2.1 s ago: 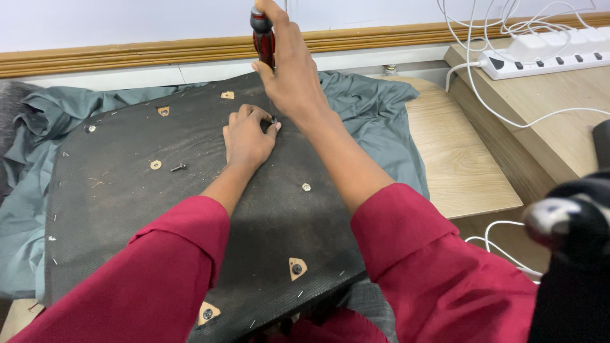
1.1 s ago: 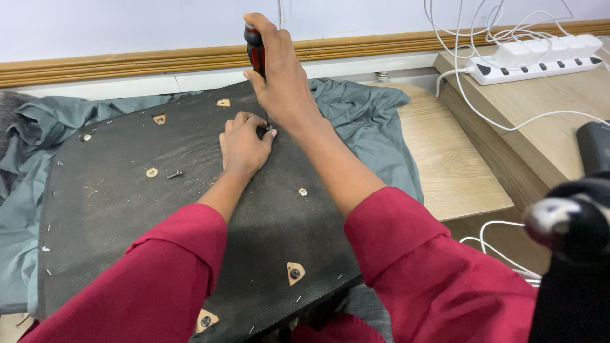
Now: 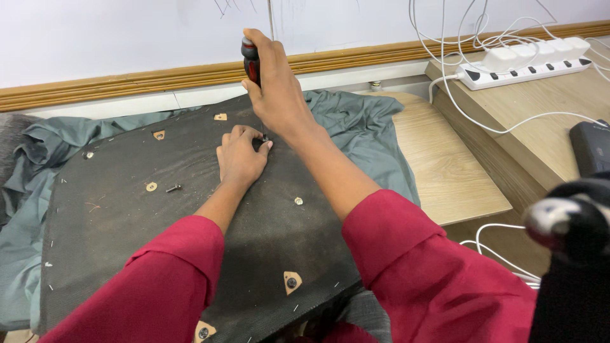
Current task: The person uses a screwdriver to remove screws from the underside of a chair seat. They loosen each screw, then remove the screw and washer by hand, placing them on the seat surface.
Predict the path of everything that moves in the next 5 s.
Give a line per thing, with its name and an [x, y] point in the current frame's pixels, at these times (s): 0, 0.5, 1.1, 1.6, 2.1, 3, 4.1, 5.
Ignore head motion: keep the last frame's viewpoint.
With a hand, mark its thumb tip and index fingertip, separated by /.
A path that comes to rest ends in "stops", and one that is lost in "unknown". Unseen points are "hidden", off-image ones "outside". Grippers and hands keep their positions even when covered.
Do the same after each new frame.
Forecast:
red and black handled screwdriver: [254, 72] [253, 73] [249, 76] [270, 75] [303, 128] stops
right hand: [248, 83]/[249, 29] [251, 86]/[246, 25] [247, 90]/[243, 32] [265, 80]/[272, 31] [293, 128]/[304, 106] stops

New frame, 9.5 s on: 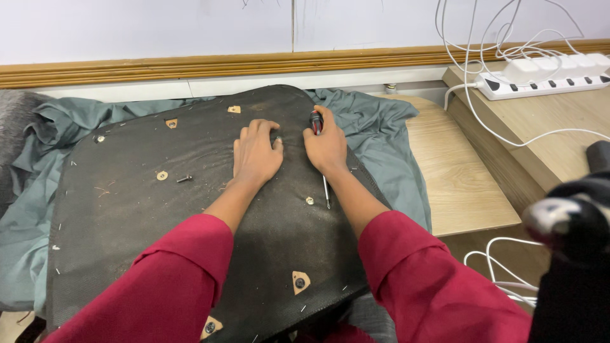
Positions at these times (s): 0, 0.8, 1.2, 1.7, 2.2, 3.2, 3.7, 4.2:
dark metal screw: [278, 138] [280, 138] [279, 138] [280, 139] [280, 137] [271, 140] [271, 143] [241, 147]
left hand: [280, 142]/[276, 128] [282, 142]/[282, 131] [281, 142]/[282, 134] [282, 141]/[278, 129] [286, 141]/[278, 133] [280, 142]/[277, 138] [278, 143]/[277, 139] [247, 149]/[243, 143]

